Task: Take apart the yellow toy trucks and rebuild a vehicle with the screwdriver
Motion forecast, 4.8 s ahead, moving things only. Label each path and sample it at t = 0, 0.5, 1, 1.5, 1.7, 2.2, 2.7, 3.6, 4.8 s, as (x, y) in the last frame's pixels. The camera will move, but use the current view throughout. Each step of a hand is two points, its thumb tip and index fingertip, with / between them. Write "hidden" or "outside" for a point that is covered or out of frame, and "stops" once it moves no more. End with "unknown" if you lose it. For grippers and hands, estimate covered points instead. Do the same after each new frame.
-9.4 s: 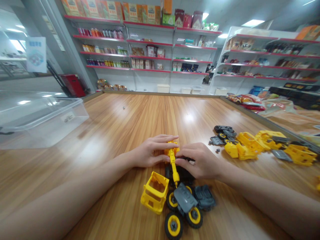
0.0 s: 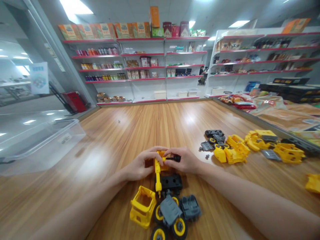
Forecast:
yellow toy crane arm with turret: (158, 170) (152, 148) (154, 143) (157, 137) (157, 137) (163, 139) (168, 140) (165, 140) (164, 142)
yellow toy crane base block: (162, 161) (159, 167) (161, 162) (158, 157) stops
black toy screwdriver: (174, 159) (172, 159) (174, 154) (170, 147) (172, 147) (174, 149) (175, 149) (172, 151) (171, 150)
left hand: (159, 167)/(163, 167) (154, 147)/(159, 145) (155, 150)/(162, 144) (156, 149)/(157, 141) (156, 150)/(157, 142) (158, 154)/(158, 143) (157, 152)/(161, 143) (158, 153)/(159, 144) (159, 153)/(159, 147)
right hand: (166, 163)/(163, 158) (165, 162)/(162, 157) (166, 154)/(165, 150) (172, 149)/(165, 144) (171, 150)/(168, 143) (170, 149)/(168, 148) (170, 148)/(169, 147) (169, 152)/(166, 153) (171, 146)/(169, 149)

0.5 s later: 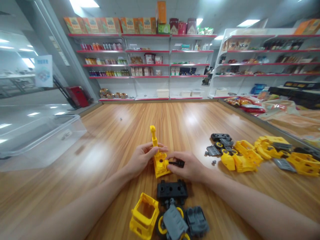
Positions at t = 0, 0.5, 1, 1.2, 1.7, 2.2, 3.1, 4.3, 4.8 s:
yellow toy crane arm with turret: (158, 152) (161, 146) (164, 139) (164, 139) (171, 142) (175, 144) (173, 144) stops
yellow toy crane base block: (162, 171) (166, 166) (162, 160) (161, 160) (160, 159) (160, 158) (161, 158) (160, 160) (159, 160)
black toy screwdriver: (177, 163) (180, 158) (176, 150) (178, 150) (180, 152) (181, 152) (177, 154) (176, 153) hidden
left hand: (158, 149)/(164, 147) (160, 153)/(167, 146) (160, 151)/(161, 143) (160, 153)/(161, 143) (163, 157)/(163, 144) stops
right hand: (170, 166)/(166, 160) (172, 158)/(170, 153) (178, 153)/(170, 146) (177, 153)/(174, 146) (176, 152)/(174, 151) (176, 151)/(174, 150) (175, 155)/(171, 156) (177, 149)/(174, 151) unknown

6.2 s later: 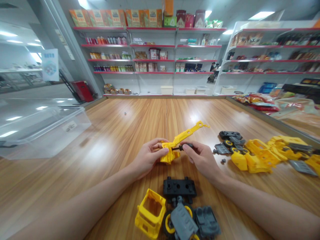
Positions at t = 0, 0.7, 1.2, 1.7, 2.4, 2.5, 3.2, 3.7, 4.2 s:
yellow toy crane arm with turret: (179, 139) (179, 138) (180, 139) (181, 140) (180, 140) (181, 141) (180, 141) (184, 144) (187, 148)
yellow toy crane base block: (165, 155) (165, 156) (164, 156) (165, 156) (165, 156) (165, 157) (164, 160) (163, 160) (159, 160)
black toy screwdriver: (184, 147) (185, 148) (186, 150) (185, 148) (186, 151) (186, 151) (186, 150) (190, 163) (192, 161)
left hand: (169, 150)/(169, 143) (169, 150)/(169, 143) (168, 150)/(169, 143) (169, 152)/(169, 144) (169, 151)/(169, 145) (169, 152)/(169, 145) (171, 153)/(168, 146) (172, 155)/(172, 148) (166, 154)/(171, 146)
right hand: (184, 146)/(180, 144) (184, 147)/(180, 142) (182, 150)/(179, 143) (184, 148)/(181, 143) (182, 150)/(182, 147) (182, 150)/(181, 147) (182, 152)/(181, 145) (180, 151)/(177, 144) (185, 144)/(178, 146)

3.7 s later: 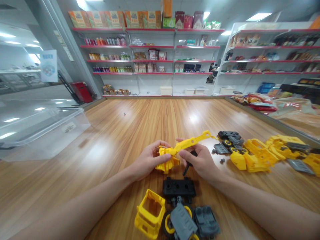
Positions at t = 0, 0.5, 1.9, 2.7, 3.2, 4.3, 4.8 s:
yellow toy crane arm with turret: (183, 145) (186, 148) (184, 190) (181, 190) (192, 158) (184, 152) (184, 153)
yellow toy crane base block: (162, 161) (158, 160) (157, 161) (153, 186) (155, 159) (154, 180) (154, 180)
black toy screwdriver: (189, 163) (191, 161) (201, 186) (197, 186) (205, 162) (198, 154) (198, 155)
gray plastic screw: hidden hidden (176, 204) (183, 193) (187, 186) stops
left hand: (172, 156)/(171, 149) (166, 154)/(170, 147) (162, 156)/(169, 149) (171, 215)/(172, 193) (161, 159)/(170, 150) unknown
right hand: (179, 151)/(176, 145) (184, 144)/(177, 146) (190, 159)/(184, 171) (187, 164)/(182, 174) (202, 141)/(198, 149) (196, 143)/(193, 147) (196, 143)/(192, 147)

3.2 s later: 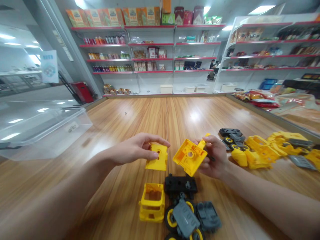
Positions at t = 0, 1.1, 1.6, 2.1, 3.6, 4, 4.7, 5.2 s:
yellow toy crane arm with turret: (193, 155) (185, 150) (185, 150) (187, 144) (175, 148) (188, 159) (195, 162) (201, 167)
yellow toy crane base block: (157, 157) (156, 177) stops
black toy screwdriver: (206, 159) (199, 152) (199, 153) (194, 151) (185, 166) (186, 172) (183, 175) (188, 172)
right hand: (203, 139)/(199, 146) (197, 140)/(194, 145) (197, 140)/(193, 145) (192, 139)/(187, 143) (178, 155)/(176, 145) (181, 155)/(185, 158) (182, 157)/(187, 159) (182, 160)/(193, 168)

